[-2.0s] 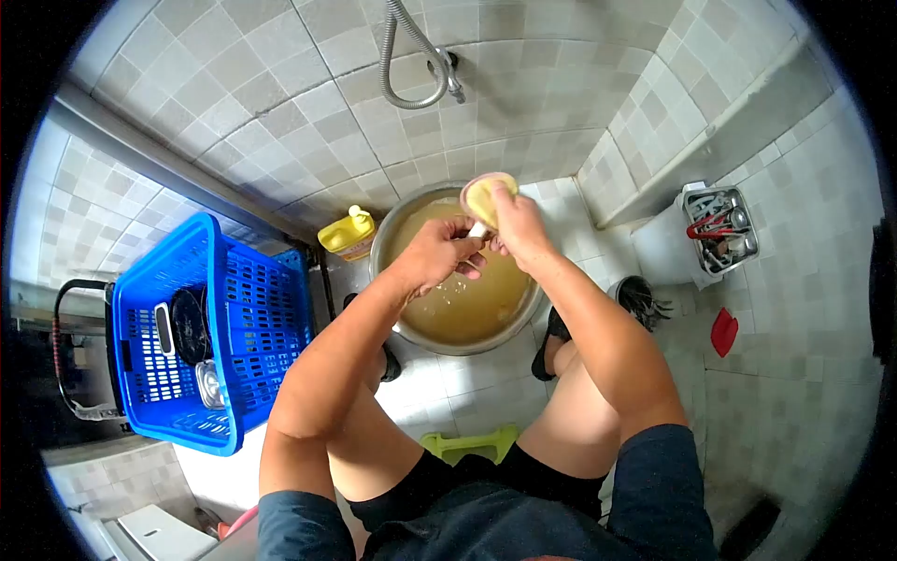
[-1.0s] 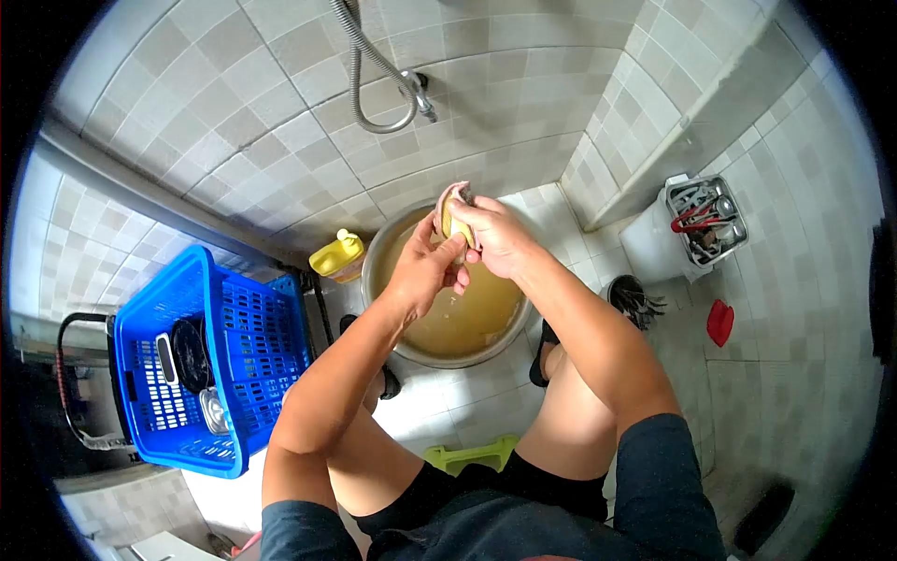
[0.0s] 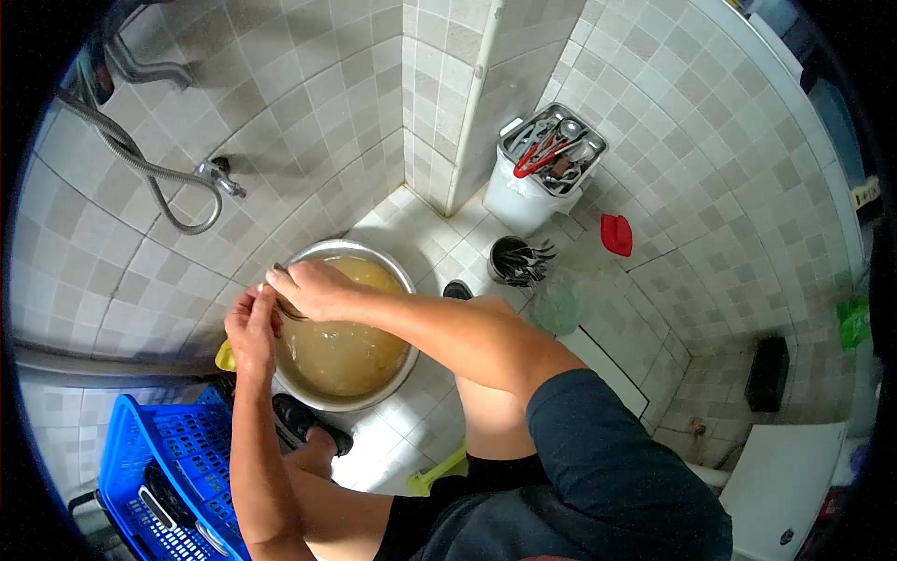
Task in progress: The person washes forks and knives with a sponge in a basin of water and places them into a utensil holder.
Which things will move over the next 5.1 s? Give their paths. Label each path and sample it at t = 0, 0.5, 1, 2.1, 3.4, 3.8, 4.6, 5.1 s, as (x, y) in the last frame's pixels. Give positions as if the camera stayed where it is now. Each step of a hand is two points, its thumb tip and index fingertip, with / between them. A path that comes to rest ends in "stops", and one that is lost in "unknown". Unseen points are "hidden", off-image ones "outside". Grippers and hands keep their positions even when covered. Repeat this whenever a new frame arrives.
white-handled folding knife: (285, 300) (279, 297) (256, 280) (262, 301) (274, 317) (271, 327) (281, 322) (289, 335)
yellow and pink scouring sponge: (283, 280) (284, 294) (286, 271) (284, 303) (292, 300) (301, 283) (311, 320) (322, 329)
left hand: (265, 286)/(272, 296) (262, 287)/(272, 303) (229, 295)/(238, 292) (258, 310)/(253, 296) (254, 315)/(264, 304) (264, 334)/(273, 327) (292, 322)/(290, 315) (299, 341)/(298, 326)
right hand: (273, 272)/(297, 298) (290, 301)/(296, 288) (278, 242)/(272, 266) (264, 281)/(274, 307) (276, 306)/(296, 315) (289, 279)/(304, 285) (298, 317)/(308, 324) (312, 333)/(321, 338)

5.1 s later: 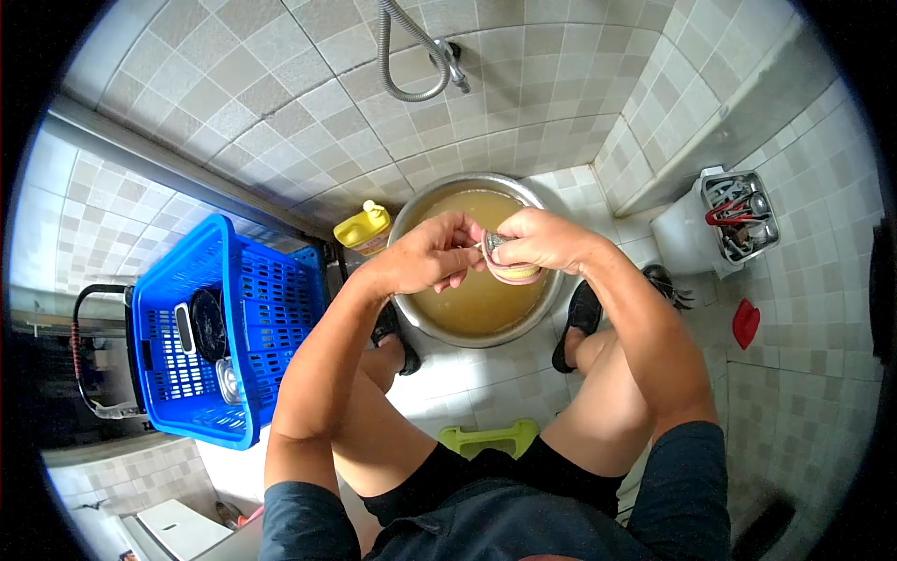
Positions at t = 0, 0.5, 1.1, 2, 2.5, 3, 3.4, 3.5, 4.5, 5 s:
white-handled folding knife: (468, 245) (449, 225) (477, 242) (491, 247) (483, 233) (499, 257) (476, 218) (474, 213) (429, 185) (461, 222)
yellow and pink scouring sponge: (507, 259) (568, 230) (495, 198) (573, 180) (512, 204) (575, 176) (552, 205) (546, 206) (496, 253) (513, 245)
left hand: (478, 257)/(481, 242) (442, 234)/(448, 222) (480, 213)/(494, 233) (481, 233)/(495, 238) (471, 215)/(490, 232) (487, 238)/(497, 251) (467, 214)/(490, 206) (468, 210)/(486, 202) (419, 181)/(432, 178) (446, 207)/(469, 204)
right hand: (495, 257)/(499, 267) (558, 219)/(562, 230) (492, 203)/(481, 210) (582, 148)/(568, 164) (490, 206)/(490, 218) (573, 144)/(569, 159) (544, 189)/(539, 190) (541, 184)/(536, 188) (492, 246)/(502, 261) (510, 231)/(512, 230)

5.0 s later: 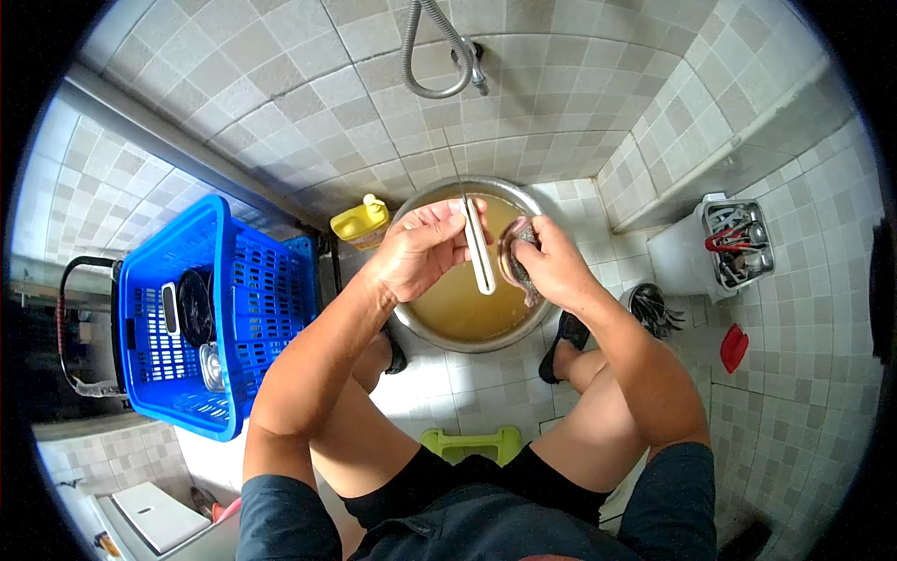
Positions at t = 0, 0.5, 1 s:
yellow and pink scouring sponge: (519, 255) (478, 258) (440, 266)
left hand: (460, 211)/(482, 210) (468, 233)/(482, 228) (475, 243)/(477, 240)
right hand: (517, 241)/(519, 240) (502, 238)/(495, 237) (517, 218)/(511, 219)

